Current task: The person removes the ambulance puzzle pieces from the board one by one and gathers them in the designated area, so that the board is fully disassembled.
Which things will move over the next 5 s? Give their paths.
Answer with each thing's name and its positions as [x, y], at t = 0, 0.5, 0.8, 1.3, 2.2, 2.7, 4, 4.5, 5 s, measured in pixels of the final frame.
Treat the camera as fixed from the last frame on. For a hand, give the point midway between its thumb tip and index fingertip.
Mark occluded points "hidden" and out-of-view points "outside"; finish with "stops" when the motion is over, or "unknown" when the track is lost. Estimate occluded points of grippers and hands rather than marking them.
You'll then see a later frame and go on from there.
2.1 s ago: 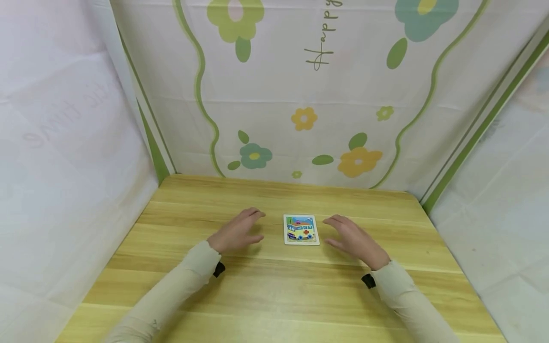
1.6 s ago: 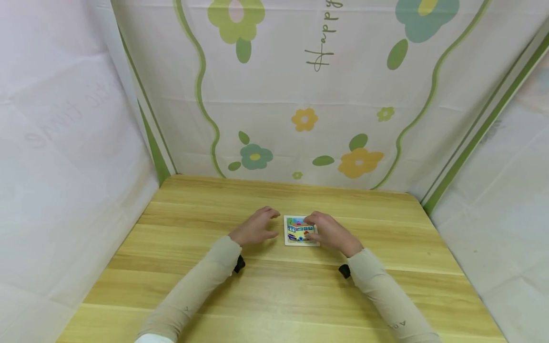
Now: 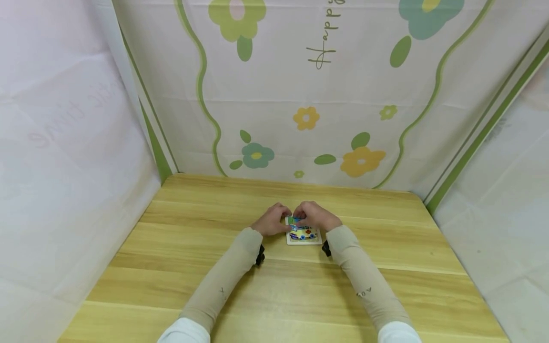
green tree corner puzzle piece: [293, 221] [292, 221] [293, 221] [293, 221] [299, 218] [328, 221] [329, 223] [329, 224] hidden
right hand: [295, 225] [296, 223] [296, 222] [297, 221] [303, 215] [331, 218] [332, 220] [318, 219] [306, 223]

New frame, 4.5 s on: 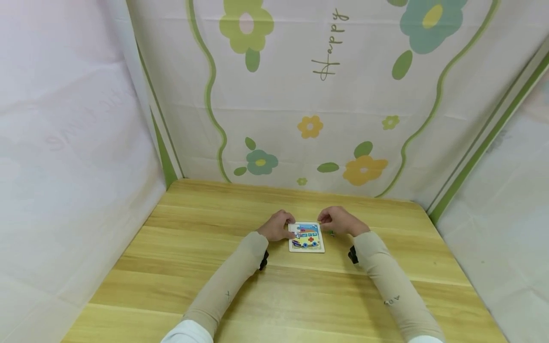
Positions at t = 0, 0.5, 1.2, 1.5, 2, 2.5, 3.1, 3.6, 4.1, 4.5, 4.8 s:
blue sky and red roof puzzle piece: [305, 228] [305, 228] [304, 228] [304, 228] [305, 228] [305, 227] [304, 227] [303, 227] [303, 226] [310, 226] [323, 227]
right hand: [320, 226] [309, 230] [308, 232] [308, 232] [309, 232] [309, 231] [310, 231] [308, 227] [308, 226] [315, 226] [329, 226]

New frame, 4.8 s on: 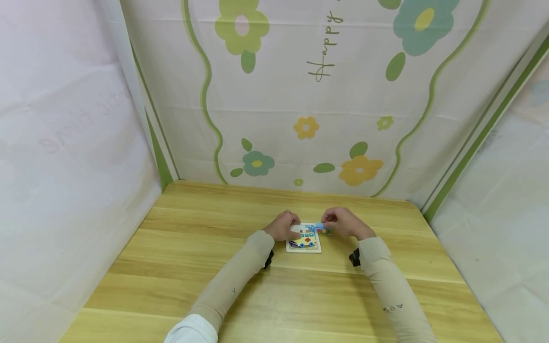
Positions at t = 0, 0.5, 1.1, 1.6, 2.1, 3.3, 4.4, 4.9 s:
blue sky and red roof puzzle piece: [320, 227] [341, 228] [344, 231] stops
right hand: [325, 226] [347, 228] [349, 231] [348, 230] [342, 230] [312, 231] stops

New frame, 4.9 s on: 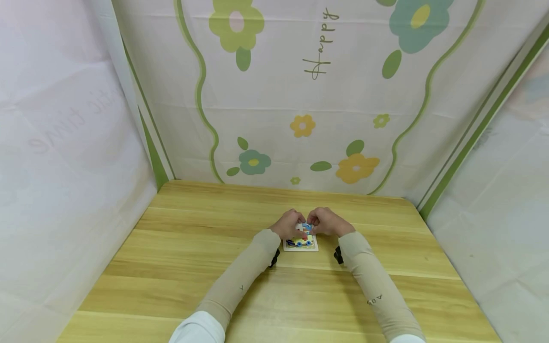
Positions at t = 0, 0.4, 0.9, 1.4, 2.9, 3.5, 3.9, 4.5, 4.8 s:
light blue corner puzzle piece: [308, 228] [309, 227] [310, 226] [330, 226] [357, 230] stops
left hand: [306, 230] [307, 231] [307, 231] [307, 231] [307, 231] [307, 231] [302, 231] [290, 236] [291, 237]
right hand: [310, 231] [311, 225] [313, 224] [332, 224] [359, 229] [358, 228] [335, 226] [299, 232] [295, 236]

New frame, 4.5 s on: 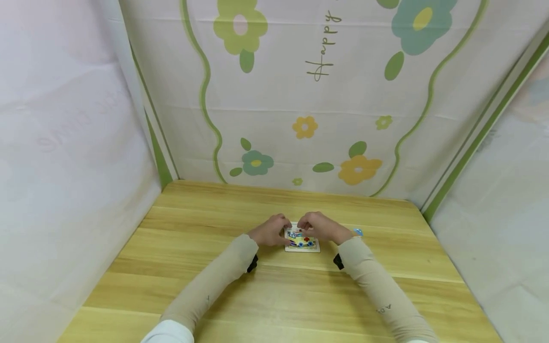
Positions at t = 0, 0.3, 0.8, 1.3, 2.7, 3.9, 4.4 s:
ambulance windshield puzzle piece: [293, 234] [293, 235] [292, 234] [292, 234] [293, 233] [329, 241] [332, 242]
right hand: [301, 233] [297, 237] [296, 239] [296, 238] [296, 233] [334, 240] [336, 239]

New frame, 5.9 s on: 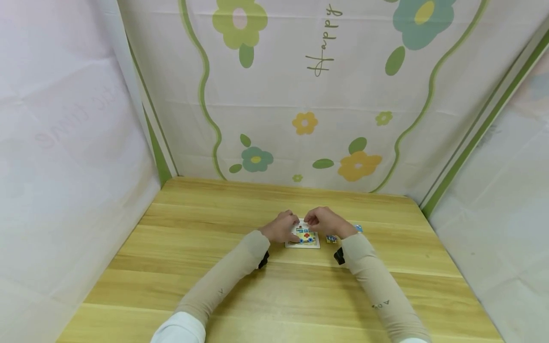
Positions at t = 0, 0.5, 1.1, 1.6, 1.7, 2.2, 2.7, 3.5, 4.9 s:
yellow ambulance body puzzle piece: [302, 232] [302, 233] [302, 233] [303, 232] [303, 232] [310, 233] [339, 236] [349, 240] [345, 240]
right hand: [307, 228] [304, 230] [304, 230] [304, 227] [305, 227] [314, 228] [343, 231] [353, 234] [335, 228]

